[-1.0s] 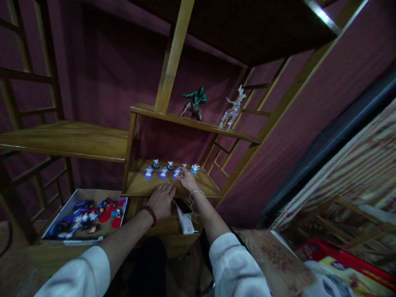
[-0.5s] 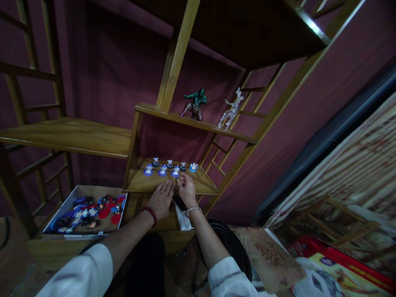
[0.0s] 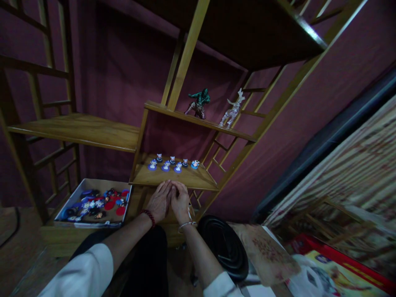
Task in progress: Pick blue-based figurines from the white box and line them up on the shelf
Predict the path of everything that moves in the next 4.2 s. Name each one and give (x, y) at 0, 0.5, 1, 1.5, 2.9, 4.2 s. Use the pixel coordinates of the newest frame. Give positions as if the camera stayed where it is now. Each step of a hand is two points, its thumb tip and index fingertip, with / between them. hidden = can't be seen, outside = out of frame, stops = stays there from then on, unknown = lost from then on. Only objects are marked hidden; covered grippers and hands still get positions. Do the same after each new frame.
left hand: (169, 202)/(177, 188) (158, 212)/(161, 195) (127, 222)/(131, 208) (99, 229)/(104, 215) (96, 215)/(98, 212) (99, 217)/(103, 215)
right hand: (175, 188)/(170, 183) (156, 202)/(152, 196) (126, 212)/(119, 209) (111, 214)/(107, 210) (100, 205)/(99, 203) (104, 209)/(110, 198)

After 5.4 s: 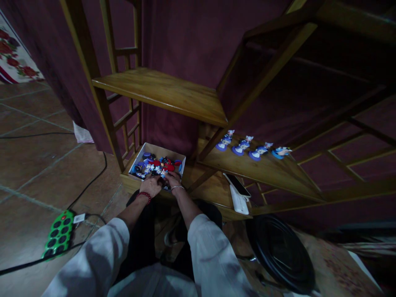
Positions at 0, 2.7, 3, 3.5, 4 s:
left hand: (159, 183)/(162, 179) (153, 181)/(153, 181) (154, 180)/(153, 181) (155, 180)/(155, 180) (152, 181)/(153, 174)

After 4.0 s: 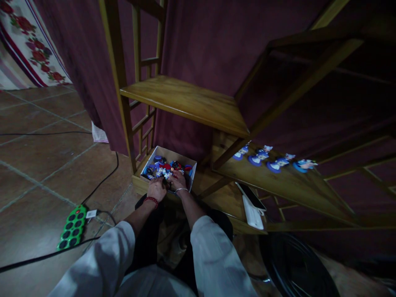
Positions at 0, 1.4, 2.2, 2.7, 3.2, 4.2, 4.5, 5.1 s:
right hand: (170, 175)/(171, 171) (173, 178)/(172, 173) (170, 174)/(168, 167) (164, 174)/(164, 166) (169, 175)/(167, 172) (167, 185)/(162, 183) stops

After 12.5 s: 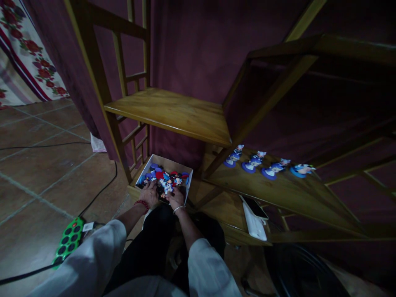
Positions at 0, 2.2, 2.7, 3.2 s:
left hand: (157, 193)/(159, 187) (157, 178)/(163, 170) (154, 179)/(160, 172) (156, 179)/(159, 174)

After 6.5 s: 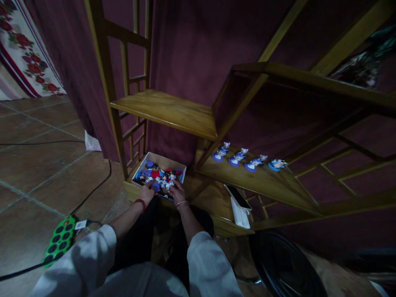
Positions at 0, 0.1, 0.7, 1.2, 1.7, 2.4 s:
small figurine with round purple-blue base: hidden (151, 184) (141, 182) (144, 180) stops
right hand: (170, 185)/(172, 181) (169, 185)/(172, 181) (167, 190)/(166, 184) (165, 188)/(165, 185) (165, 189)/(165, 185) (164, 189)/(166, 180)

